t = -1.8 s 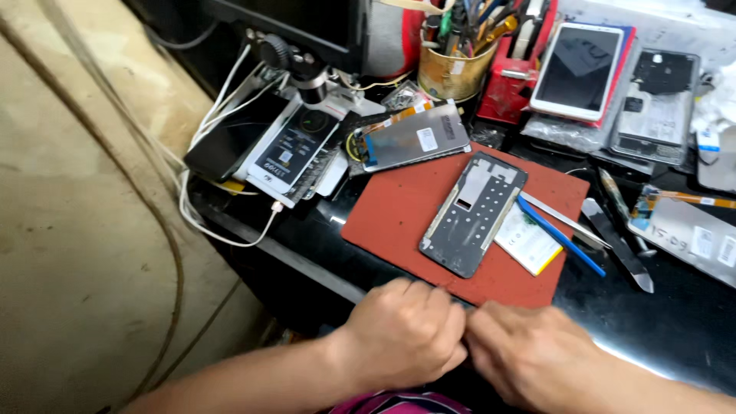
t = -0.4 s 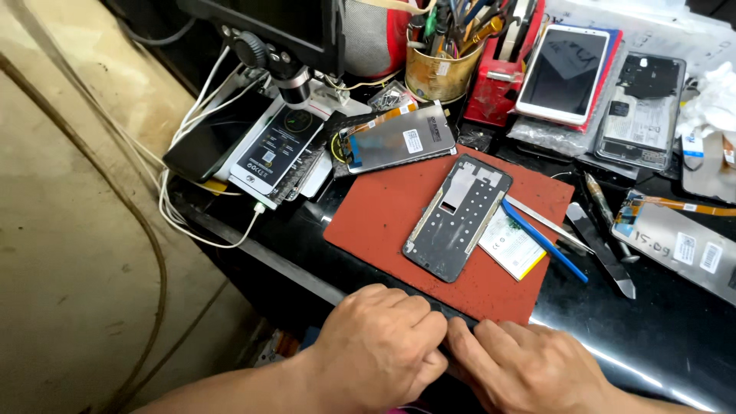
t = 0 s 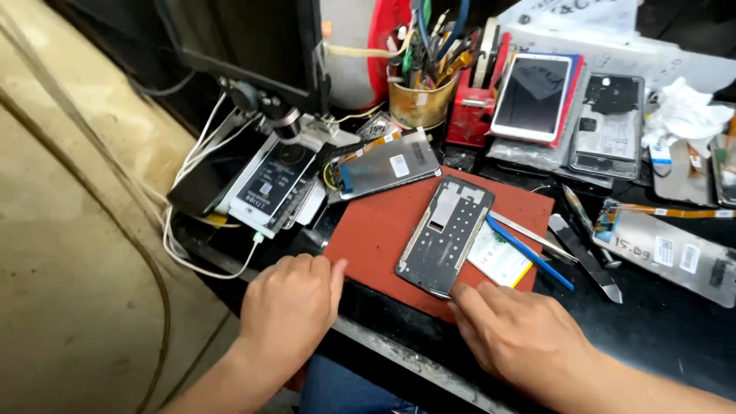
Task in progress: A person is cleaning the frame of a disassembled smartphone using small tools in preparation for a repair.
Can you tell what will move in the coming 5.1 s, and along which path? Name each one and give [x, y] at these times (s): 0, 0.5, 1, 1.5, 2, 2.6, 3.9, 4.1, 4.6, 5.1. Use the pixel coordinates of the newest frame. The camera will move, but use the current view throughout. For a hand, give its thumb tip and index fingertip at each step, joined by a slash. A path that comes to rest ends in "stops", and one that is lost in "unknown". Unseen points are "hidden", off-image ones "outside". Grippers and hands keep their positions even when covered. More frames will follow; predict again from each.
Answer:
black perforated smartphone frame: [444, 236] [447, 238] [384, 229] [362, 246] [349, 254] [350, 256] stops
thin metal scraping tool: [442, 297] [452, 290] [452, 286] [410, 239] [357, 223] [357, 225] [353, 225] [371, 221] [363, 230] [356, 231]
left hand: [344, 263]/[316, 292] [457, 225]/[419, 195] [374, 235]/[393, 202] [336, 236]/[340, 191] [331, 234]/[335, 212] [327, 230]/[339, 214] [323, 229]/[339, 219] [319, 228]/[339, 221] [320, 230]/[341, 222] [325, 231]/[343, 222]
right hand: [456, 312]/[469, 308] [452, 306]/[478, 300] [461, 299]/[460, 286] [426, 260]/[411, 225] [384, 242]/[365, 229] [383, 244]/[366, 228] [387, 240]/[359, 225] [390, 237]/[376, 218] [393, 247]/[370, 234] [383, 254]/[363, 235]

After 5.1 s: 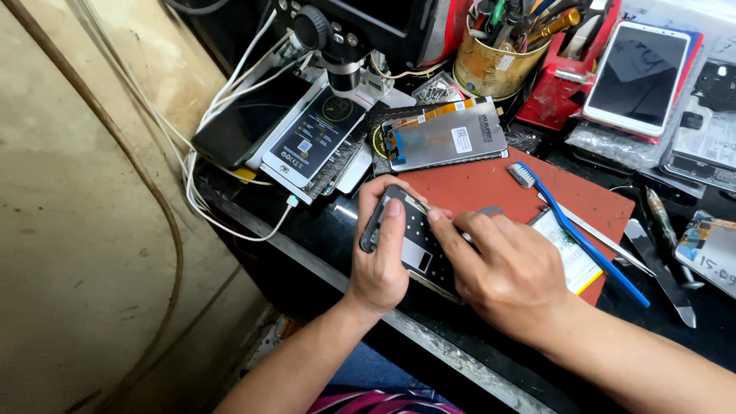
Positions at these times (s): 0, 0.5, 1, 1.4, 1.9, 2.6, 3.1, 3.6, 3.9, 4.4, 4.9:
right hand: [456, 240]/[433, 214] [455, 240]/[432, 212] [460, 242]/[438, 216] [445, 240]/[436, 211] [463, 236]/[444, 214] [464, 228]/[438, 209] [465, 228]/[436, 207] [459, 229]/[435, 207] [459, 229]/[431, 205] [459, 234]/[434, 212] [467, 233]/[432, 208]

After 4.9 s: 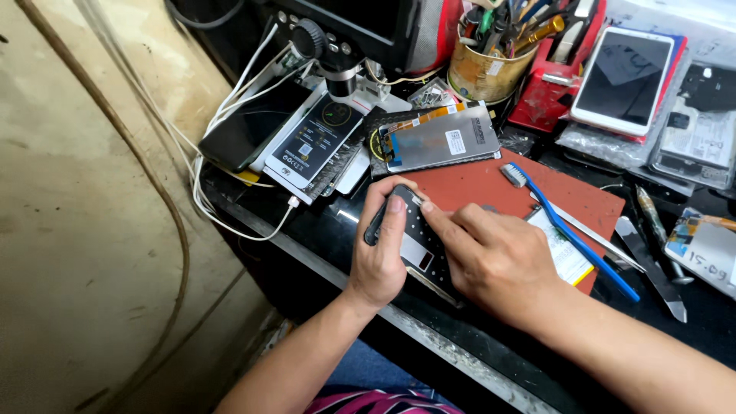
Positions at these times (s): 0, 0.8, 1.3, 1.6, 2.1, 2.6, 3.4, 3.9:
thin metal scraping tool: [420, 201] [437, 210] [427, 204] [434, 210] [424, 200] stops
right hand: [459, 228]/[425, 205] [460, 232]/[443, 211] [459, 226]/[440, 214] [462, 231]/[446, 222] [458, 223]/[432, 209] [452, 224]/[433, 212] [453, 222]/[433, 212] [455, 220]/[439, 206]

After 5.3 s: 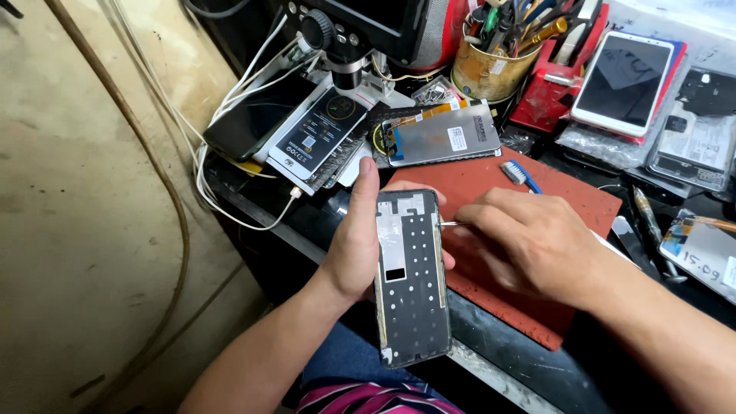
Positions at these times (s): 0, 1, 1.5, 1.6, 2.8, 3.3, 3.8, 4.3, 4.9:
black perforated smartphone frame: [411, 277] [433, 278] [442, 273] [440, 272] [450, 241] [442, 234] [437, 235] [439, 237] [442, 240]
thin metal scraping tool: [452, 224] [488, 220] [508, 217] [506, 214] [504, 168] [452, 203] [448, 206] [448, 205] [445, 200]
left hand: [365, 167]/[447, 204] [406, 145]/[489, 200] [414, 136]/[504, 194] [413, 136]/[502, 192] [399, 187]/[444, 175] [402, 192]/[432, 183] [402, 194]/[432, 188] [398, 194]/[430, 185] [406, 201]/[434, 188]
right hand: [465, 232]/[455, 223] [493, 218]/[486, 222] [502, 219]/[496, 211] [508, 221]/[507, 214] [523, 213]/[504, 151] [482, 236]/[458, 210] [472, 239]/[454, 210] [478, 242]/[456, 213] [468, 235]/[454, 204]

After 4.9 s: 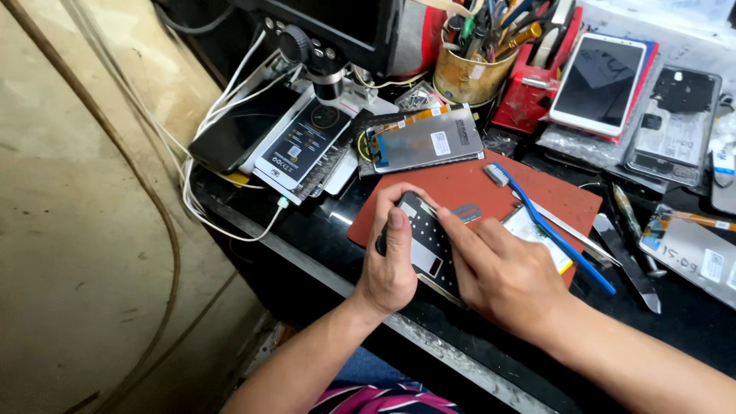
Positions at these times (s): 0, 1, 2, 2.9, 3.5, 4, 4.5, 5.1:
right hand: [459, 242]/[444, 212] [459, 243]/[439, 212] [468, 237]/[448, 218] [471, 242]/[439, 213] [460, 242]/[436, 208] stops

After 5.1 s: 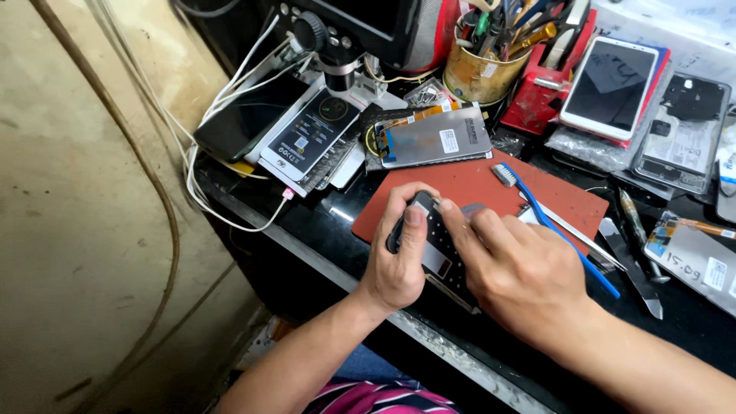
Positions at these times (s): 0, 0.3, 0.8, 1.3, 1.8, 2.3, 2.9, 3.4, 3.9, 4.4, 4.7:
thin metal scraping tool: [438, 200] [438, 202] [445, 199] [447, 212] [440, 208] [445, 213] [431, 202] [440, 204] [435, 197] [434, 195] [427, 197]
right hand: [470, 232]/[444, 203] [467, 231]/[445, 204] [466, 222]/[452, 199] [471, 240]/[453, 219] [475, 238]/[447, 213] [479, 245]/[452, 217] [463, 233]/[436, 208] [468, 232]/[445, 206] [464, 222]/[442, 201] [474, 232]/[442, 200] [469, 226]/[432, 204]

